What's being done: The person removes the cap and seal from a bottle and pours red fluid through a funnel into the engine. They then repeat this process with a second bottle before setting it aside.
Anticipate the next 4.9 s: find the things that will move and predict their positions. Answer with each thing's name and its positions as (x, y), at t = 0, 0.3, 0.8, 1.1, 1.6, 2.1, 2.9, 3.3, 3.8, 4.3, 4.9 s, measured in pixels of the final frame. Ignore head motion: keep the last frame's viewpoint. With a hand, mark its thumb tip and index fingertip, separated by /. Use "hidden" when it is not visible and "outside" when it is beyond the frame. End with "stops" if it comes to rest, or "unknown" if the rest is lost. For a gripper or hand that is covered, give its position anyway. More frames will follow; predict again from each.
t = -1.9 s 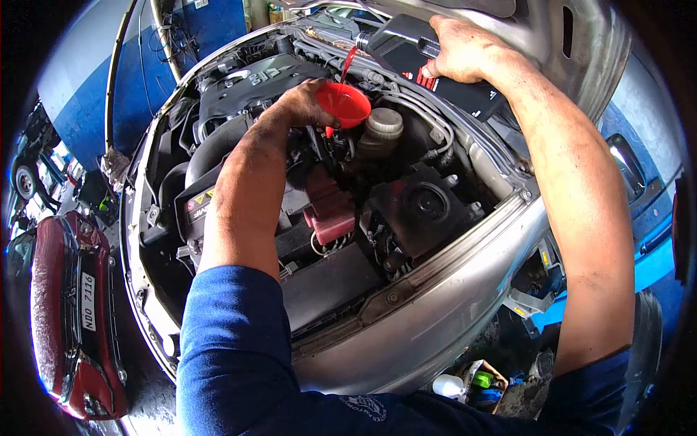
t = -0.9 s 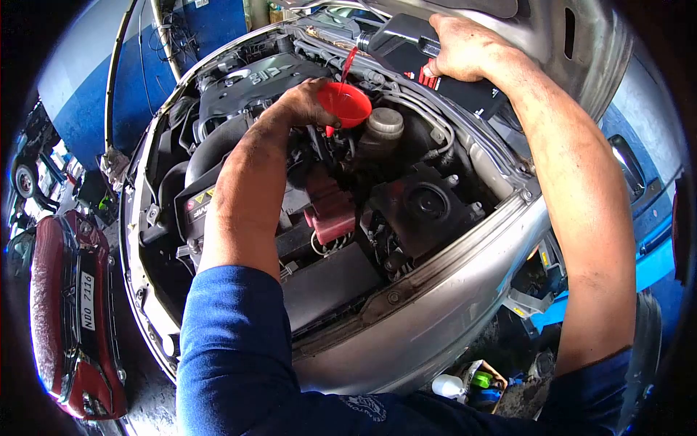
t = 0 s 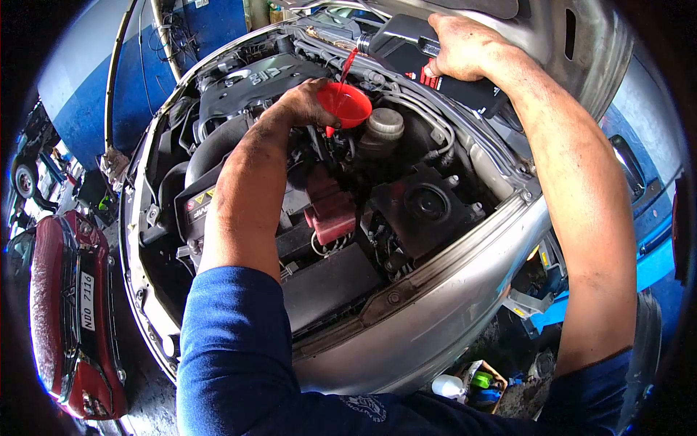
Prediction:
right hand: (433, 69)/(439, 27) (431, 66)/(436, 26) (432, 69)/(435, 28) (431, 68)/(435, 29) (431, 67)/(434, 24) (430, 65)/(434, 26) (440, 64)/(445, 49) (440, 63)/(444, 50) (439, 65)/(444, 54) (439, 65)/(444, 54) (432, 68)/(437, 59)

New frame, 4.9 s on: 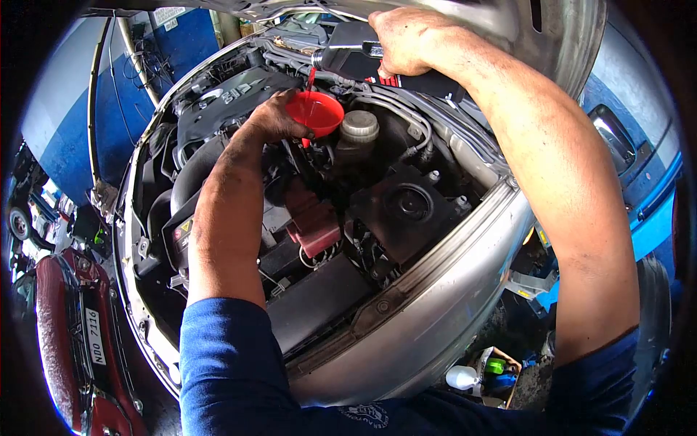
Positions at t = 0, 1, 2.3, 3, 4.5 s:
black fluid bottle: (390, 61) (370, 69) (367, 71) (365, 71) (355, 68)
right hand: (394, 64)/(400, 53) (384, 81)/(370, 40) (388, 76)/(377, 61) (391, 69)/(366, 44) (361, 73)/(345, 54)

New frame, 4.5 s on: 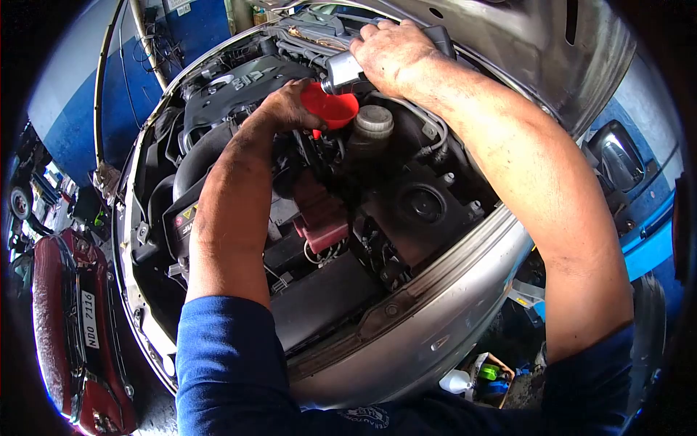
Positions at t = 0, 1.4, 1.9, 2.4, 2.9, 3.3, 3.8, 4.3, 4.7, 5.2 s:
black fluid bottle: (376, 61) (325, 60) (338, 68) (337, 69) (339, 71) (364, 76) (397, 80) (395, 75) (398, 63) (327, 125)
left hand: (322, 130)/(312, 82) (324, 128)/(314, 88) (322, 128)/(315, 87) (323, 128)/(314, 85) (323, 131)/(313, 84) (323, 128)/(312, 85) (324, 144)/(312, 78) (270, 121)/(255, 69) (177, 292)/(170, 262) (174, 368)/(166, 347)
right hand: (382, 67)/(365, 46) (325, 49)/(312, 43) (334, 75)/(325, 67) (334, 74)/(326, 68) (332, 74)/(320, 67) (374, 83)/(353, 65) (408, 105)/(423, 67) (402, 85)/(424, 51) (409, 62)/(411, 52) (371, 86)/(355, 58)

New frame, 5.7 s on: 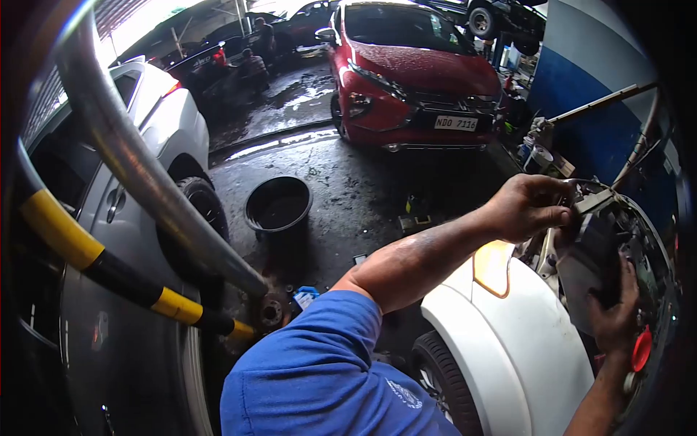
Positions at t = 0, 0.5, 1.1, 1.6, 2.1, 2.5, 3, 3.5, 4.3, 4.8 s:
black fluid bottle: (594, 267) (470, 248) (351, 239) (342, 237) (339, 230) (342, 242) (328, 235) (376, 266) (301, 303) (282, 363)
black bottle cap: (566, 203) (416, 228) (284, 216) (288, 222) (296, 216) (295, 212) (295, 208) (317, 228) hidden hidden
left hand: (568, 218)/(567, 186) (409, 235)/(416, 215) (281, 224)/(290, 209) (290, 228)/(293, 217) (290, 207)/(295, 211) (300, 238)/(308, 211) (304, 218)/(303, 220) (315, 238)/(323, 218) (280, 279)/(279, 281) (266, 352)/(262, 353)
right hand: (598, 299)/(621, 251) (460, 283)/(484, 235) (340, 244)/(337, 204) (345, 232)/(329, 201) (352, 226)/(342, 194) (360, 229)/(344, 206) (352, 207)/(340, 187) (355, 218)/(349, 222) (324, 253)/(333, 254) (364, 286)/(373, 286)

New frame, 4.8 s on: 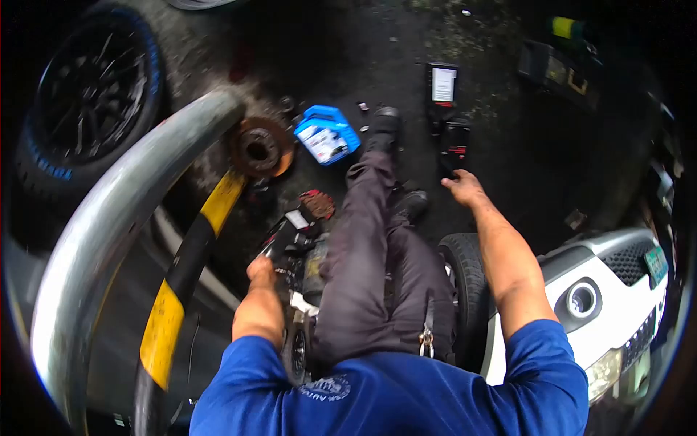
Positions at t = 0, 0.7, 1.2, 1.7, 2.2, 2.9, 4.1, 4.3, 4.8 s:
black fluid bottle: (289, 234) (301, 222) (301, 222) (301, 222) hidden hidden hidden hidden hidden
black fluid bottle: (442, 88) (441, 86) (445, 126) (453, 384) outside outside hidden hidden hidden
black bottle cap: hidden hidden hidden (511, 382) outside hidden hidden hidden hidden
left hand: (271, 262)/(265, 260) (296, 241)/(288, 241) (354, 201)/(336, 178) (448, 366)/(468, 331) outside outside unknown
right hand: (441, 181)/(454, 171) (425, 106)/(464, 90) (464, 155)/(465, 113) (492, 396)/(503, 393) outside unknown

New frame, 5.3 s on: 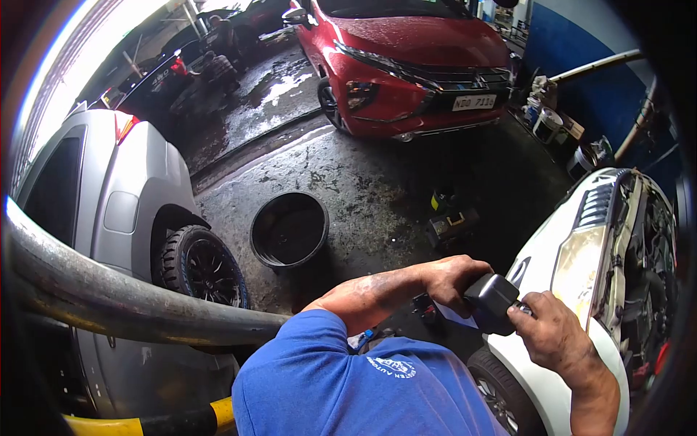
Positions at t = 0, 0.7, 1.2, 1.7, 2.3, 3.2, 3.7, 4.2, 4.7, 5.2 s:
black fluid bottle: (486, 302) (538, 314) (539, 307) (513, 309) (468, 299) (449, 294) (458, 284) (458, 278) (461, 267) (464, 260)
black bottle cap: (523, 311) (590, 321) hidden hidden hidden hidden hidden hidden hidden hidden
foil bottle seal: hidden (555, 314) (561, 306) (546, 300) (502, 290) (484, 296) (494, 286) (496, 271) (498, 250) hidden
left hand: (465, 315)/(492, 281) (528, 332)/(545, 298) (528, 327)/(539, 291) (504, 332)/(514, 292) (461, 325)/(470, 286) (434, 316)/(446, 279) (447, 303)/(449, 271) (448, 295)/(447, 264) (458, 286)/(451, 258) (462, 284)/(456, 246)
right hand: (520, 330)/(518, 301) (579, 333)/(591, 314) (612, 306)/(625, 297) (545, 303)/(555, 299) (496, 296)/(511, 307) (487, 296)/(490, 289) (499, 283)/(500, 278) (501, 265)/(504, 265) (506, 244)/(508, 247) (538, 224)/(540, 224)

